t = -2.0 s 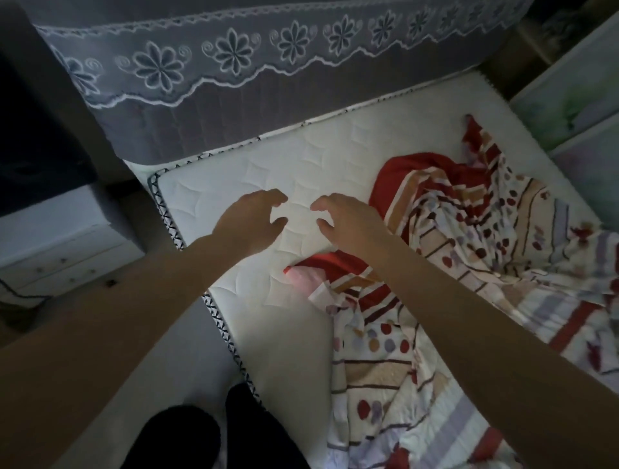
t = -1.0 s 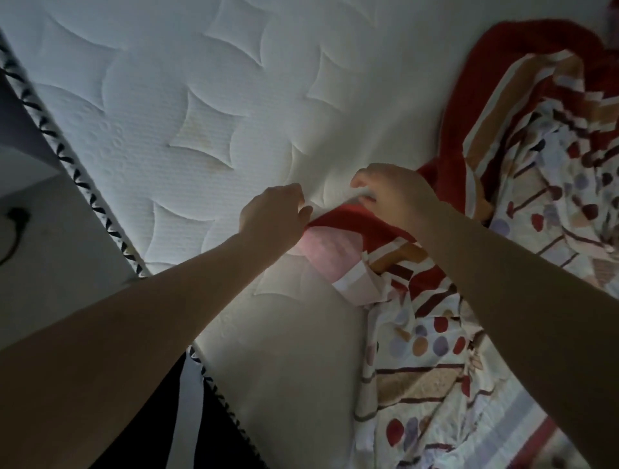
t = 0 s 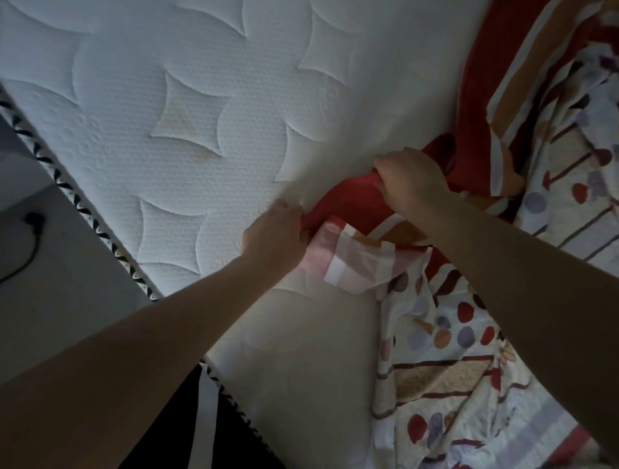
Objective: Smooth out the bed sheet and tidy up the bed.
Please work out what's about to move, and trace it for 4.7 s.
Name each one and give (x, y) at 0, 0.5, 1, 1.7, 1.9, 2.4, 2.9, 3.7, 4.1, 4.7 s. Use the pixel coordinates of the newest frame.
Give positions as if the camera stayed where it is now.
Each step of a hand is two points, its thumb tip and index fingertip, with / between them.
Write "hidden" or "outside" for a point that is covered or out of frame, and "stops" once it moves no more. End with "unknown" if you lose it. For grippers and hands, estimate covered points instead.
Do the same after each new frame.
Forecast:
red-bordered patterned bed sheet: (479, 324) (393, 291) (181, 222) (110, 193) (120, 182) (365, 224) (365, 224) (365, 224) (374, 233) (357, 198)
left hand: (309, 224)/(300, 229) (168, 179)/(161, 175) outside outside outside outside outside outside (285, 36)/(272, 19) outside
right hand: (385, 175)/(387, 175) (272, 125)/(281, 119) (57, 36)/(75, 27) outside outside (67, 16)/outside outside outside (340, 29)/(336, 9) outside

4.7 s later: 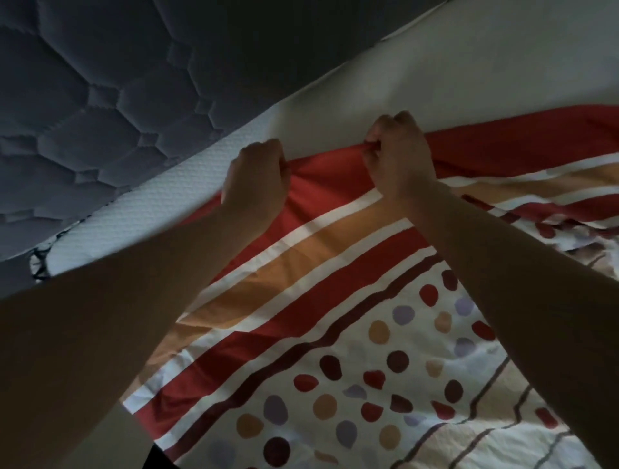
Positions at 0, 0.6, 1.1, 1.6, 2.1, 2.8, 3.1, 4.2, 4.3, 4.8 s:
red-bordered patterned bed sheet: (387, 300) (372, 291) (380, 285) (380, 285) (380, 285) (380, 285) (380, 285) (400, 382) (402, 387) (456, 418)
left hand: (284, 162)/(278, 164) (265, 163)/(270, 130) (273, 206)/(280, 169) (295, 306)/(307, 286) (330, 463)/(341, 446) outside outside outside outside outside
right hand: (371, 143)/(372, 136) (348, 126)/(346, 91) (356, 164)/(354, 127) (384, 276)/(382, 256) (402, 438)/(402, 419) outside outside outside outside outside

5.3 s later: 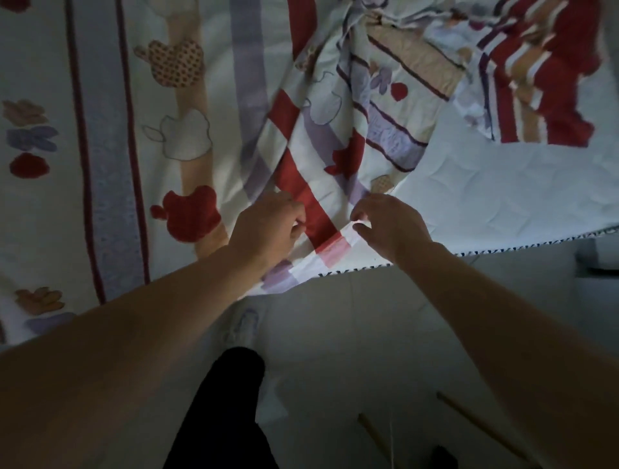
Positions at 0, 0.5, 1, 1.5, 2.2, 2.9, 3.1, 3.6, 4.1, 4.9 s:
red-bordered patterned bed sheet: (232, 131) (232, 131) (232, 131) (250, 159) (295, 154) (308, 127) (308, 127) (308, 127) (308, 127) (358, 124)
left hand: (301, 224)/(299, 222) (324, 194)/(311, 175) (334, 223)/(317, 189) (330, 210)/(330, 212) (390, 280)/(393, 274) (426, 234)/(427, 220) (439, 212)/(445, 197) (472, 148)/(467, 137) (477, 104)/(464, 72) (547, 142)/(539, 142)
right hand: (354, 221)/(352, 217) (352, 166)/(346, 152) (373, 178)/(362, 173) (373, 172)/(366, 174) (434, 244)/(427, 242) (476, 199)/(470, 194) (489, 180)/(482, 172) (508, 126)/(502, 118) (490, 143)/(488, 113) (582, 132)/(580, 130)

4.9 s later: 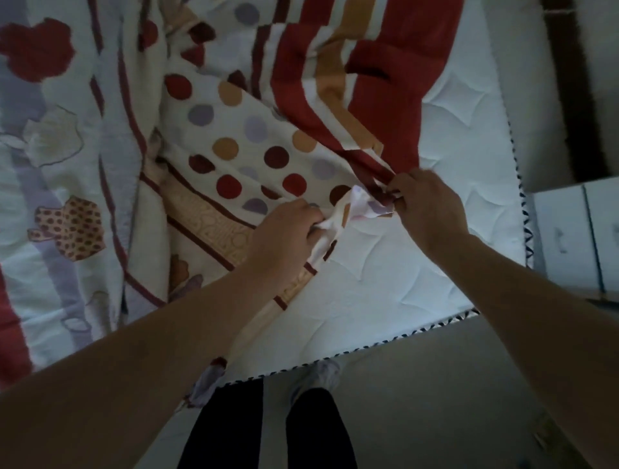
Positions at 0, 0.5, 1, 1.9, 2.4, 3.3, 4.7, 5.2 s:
red-bordered patterned bed sheet: (193, 164) (255, 186) (327, 190) (314, 151) (314, 151) (301, 187) (356, 200) outside
left hand: (324, 227)/(316, 225) (449, 320)/(433, 312) (488, 370)/(480, 363) (539, 258)/(538, 245) (499, 142)/(498, 134) (516, 147)/(511, 139) (597, 170)/(590, 173) (608, 159)/(602, 156)
right hand: (397, 198)/(396, 192) (530, 252)/(525, 243) (590, 325)/(584, 317) (584, 260)/(579, 249) (557, 136)/(544, 131) (497, 128)/(500, 127) (576, 122)/(589, 123) (604, 112)/(608, 111)

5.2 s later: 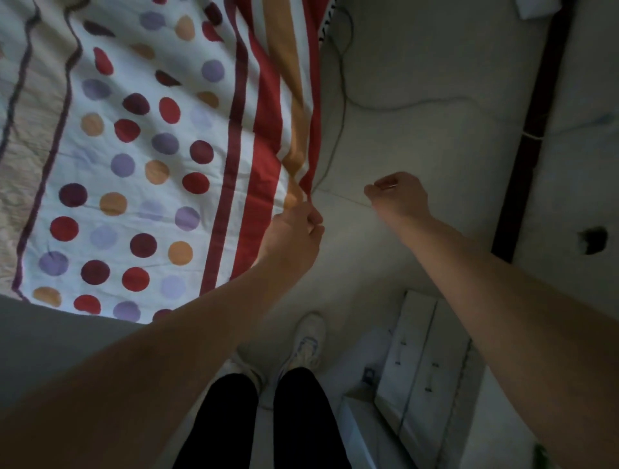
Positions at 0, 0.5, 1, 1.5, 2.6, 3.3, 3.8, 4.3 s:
left hand: (320, 223)/(319, 218) (351, 36)/(347, 28) unknown
right hand: (366, 184)/(373, 186) (472, 9)/(469, 20) unknown

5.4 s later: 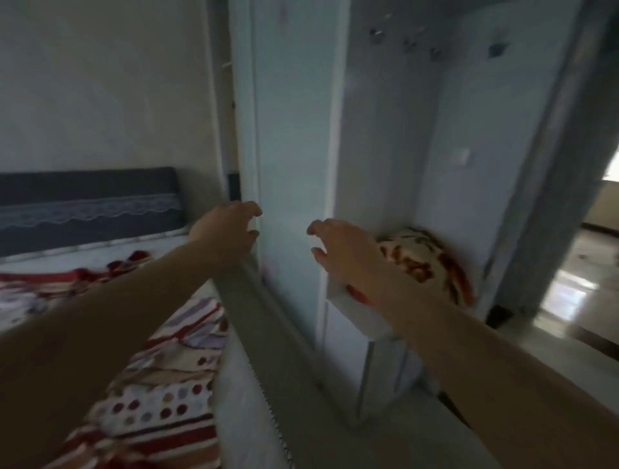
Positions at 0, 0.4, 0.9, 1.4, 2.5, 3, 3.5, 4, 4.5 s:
red-bordered patterned bed sheet: (155, 372) (155, 372) (155, 372) (155, 372) (155, 372) outside outside outside outside
left hand: (257, 230)/(259, 213) outside outside outside outside outside outside outside outside
right hand: (314, 245)/(310, 230) (63, 335)/(55, 320) outside outside outside outside outside outside outside

